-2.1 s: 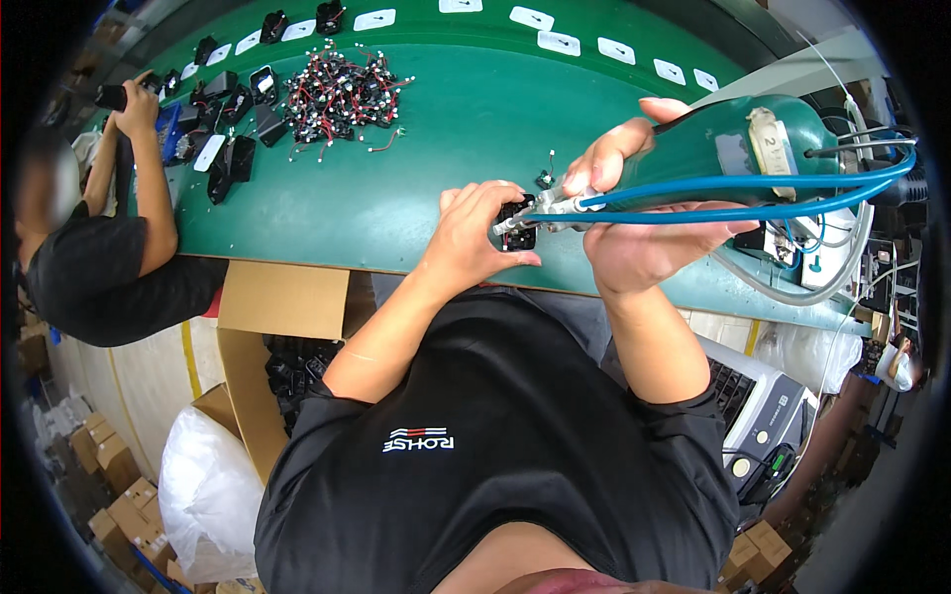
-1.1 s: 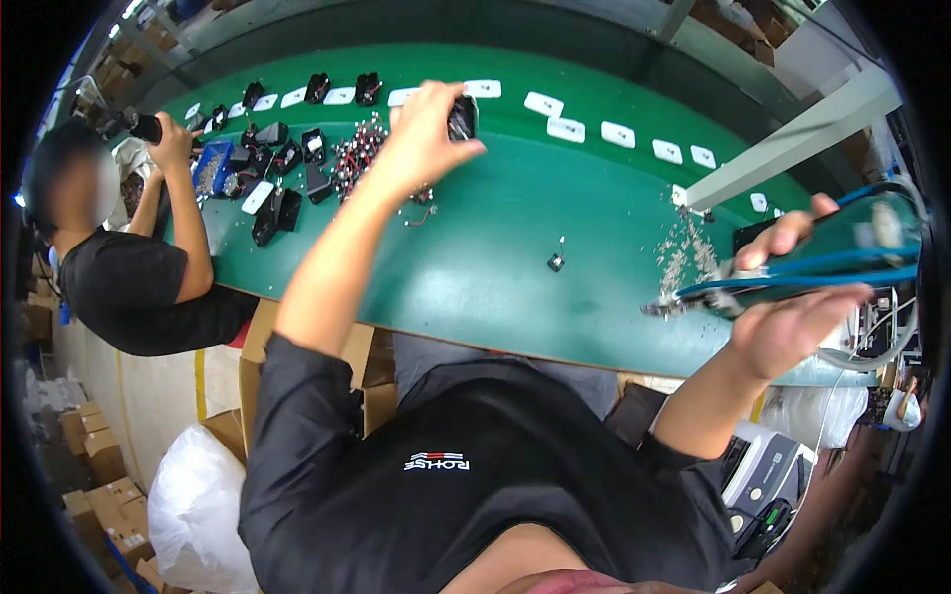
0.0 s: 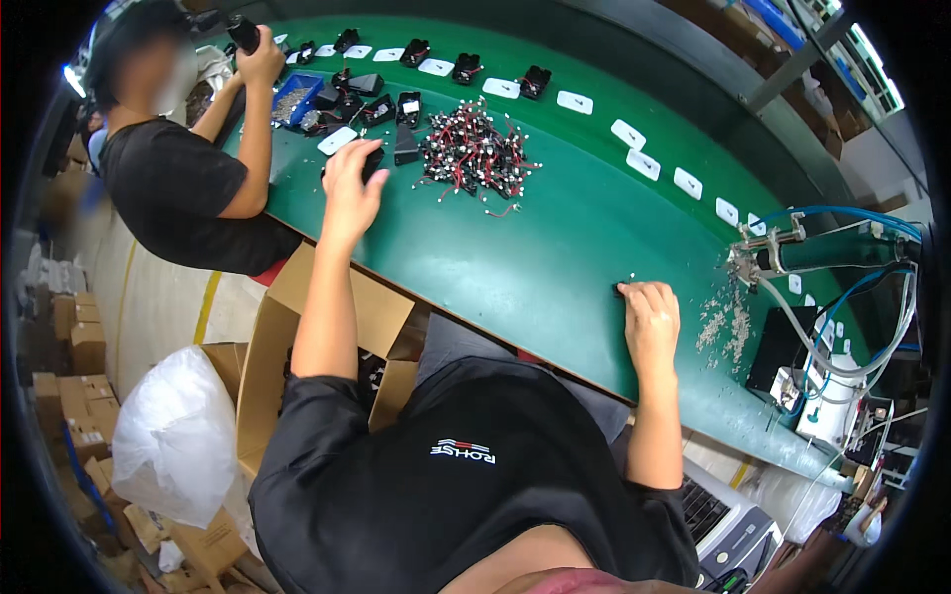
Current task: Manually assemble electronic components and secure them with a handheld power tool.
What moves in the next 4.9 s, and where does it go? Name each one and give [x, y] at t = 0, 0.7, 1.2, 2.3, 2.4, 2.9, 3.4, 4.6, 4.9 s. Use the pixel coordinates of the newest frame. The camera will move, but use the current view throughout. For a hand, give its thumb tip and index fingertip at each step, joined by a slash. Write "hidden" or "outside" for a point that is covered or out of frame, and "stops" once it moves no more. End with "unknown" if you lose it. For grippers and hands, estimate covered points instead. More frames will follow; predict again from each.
green power screwdriver with blue hoses: [840, 247] [840, 247] [840, 247] [840, 247] [840, 247] [768, 327] [744, 323] [737, 305] [817, 294]
black plastic housing: [406, 144] [419, 258] [560, 300] [579, 300] [582, 298] [587, 308] [585, 308] [582, 311] [580, 301]
small wired electronic component: [620, 290] [613, 304] [589, 323] hidden hidden hidden hidden hidden hidden
left hand: [383, 174]/[376, 140] [386, 222]/[437, 244] [561, 338]/[576, 262] [578, 328]/[602, 276] [578, 327]/[597, 271] [585, 343]/[580, 312] [583, 342]/[576, 317] [580, 348]/[594, 292] [580, 337]/[597, 276]
right hand: [630, 300]/[624, 289] [619, 311]/[622, 307] [595, 329]/[605, 325] [785, 371]/[837, 394] [858, 349]/[883, 363] [812, 401]/[763, 256] [784, 397]/[728, 267] [774, 375]/[705, 254] [851, 367]/[804, 218]

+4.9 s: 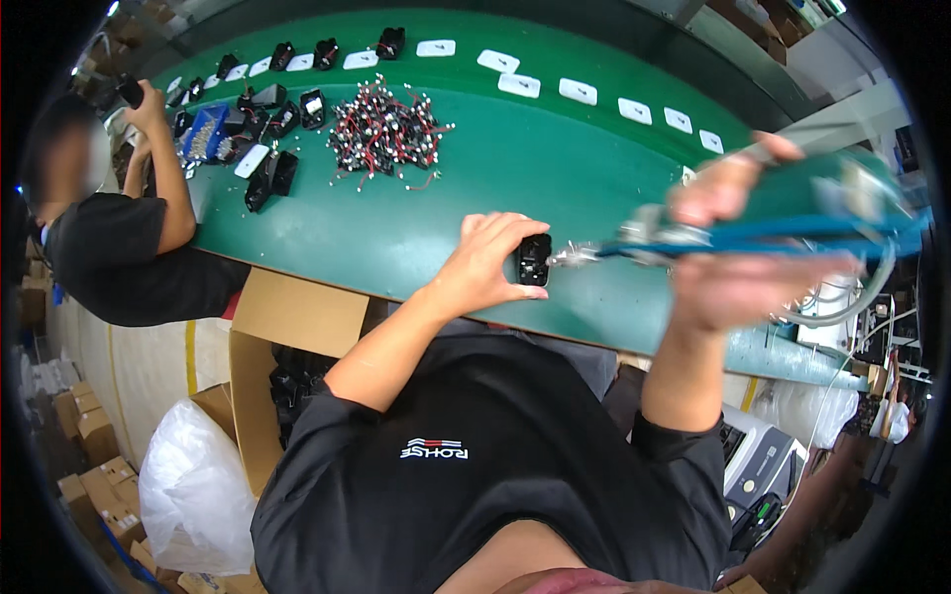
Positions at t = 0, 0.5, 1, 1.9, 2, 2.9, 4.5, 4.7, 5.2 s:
green power screwdriver with blue hoses: [795, 208] [805, 292] [864, 236] stops
black plastic housing: [532, 258] [452, 61] [417, 58] stops
black plastic housing: [257, 190] [257, 190] [257, 190] [275, 176] [275, 184] [481, 278] [515, 289] [515, 289] [524, 296]
small wired electronic component: hidden hidden hidden hidden hidden [564, 232] [578, 283] [575, 286] hidden
small component with red wire: hidden hidden hidden hidden hidden [556, 241] [510, 209] stops
left hand: [541, 297]/[544, 229] [445, 85]/[456, 43] [254, 204]/[239, 185] [295, 197]/[281, 163] [294, 204]/[281, 170] [510, 294]/[499, 268] [531, 323]/[520, 252] [530, 323]/[521, 254] [523, 322]/[540, 259]
right hand: [851, 289]/[762, 121] [825, 329]/[786, 238] [489, 214]/[490, 206] [495, 102]/[504, 101] [467, 111]/[475, 108] [572, 217]/[569, 223] [596, 296]/[598, 281] [586, 296]/[582, 288] [538, 322]/[540, 319]

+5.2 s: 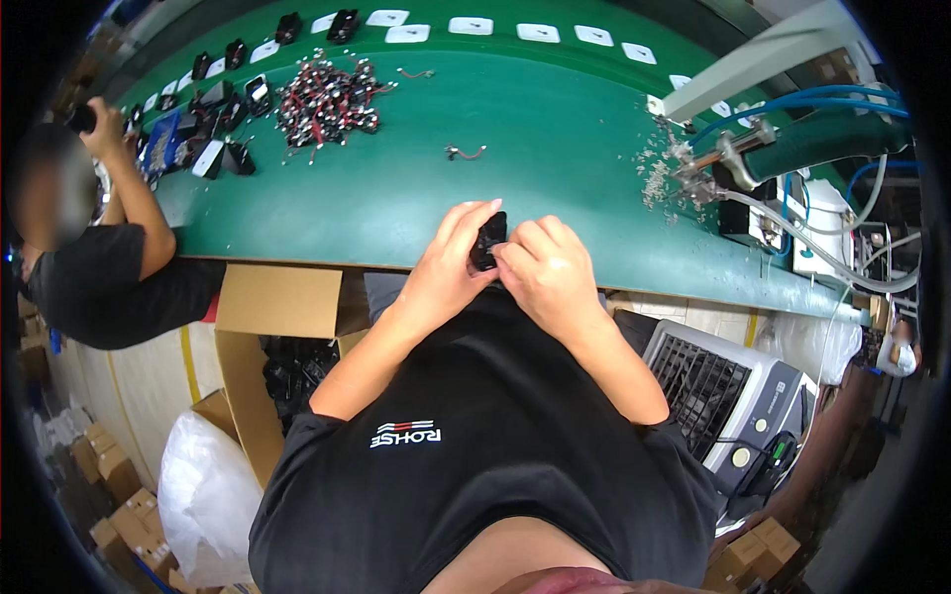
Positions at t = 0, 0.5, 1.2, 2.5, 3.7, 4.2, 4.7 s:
green power screwdriver with blue hoses: [825, 141] [825, 141] [825, 141] [712, 152] [683, 129] [682, 131] [842, 159]
black plastic housing: [489, 241] [502, 214] [518, 202] [525, 202] [523, 205] [523, 206] [506, 162]
left hand: [493, 269]/[497, 199] [507, 239]/[522, 178] [528, 238]/[521, 177] [536, 242]/[521, 210] [536, 239]/[530, 178] [535, 242]/[528, 179] [519, 189]/[512, 113]
right hand: [507, 265]/[507, 260] [516, 239]/[514, 225] [794, 27]/[799, 32] [760, 218]/[645, 102] [739, 192]/[623, 85] [734, 196]/[621, 91] [910, 251]/[835, 64]

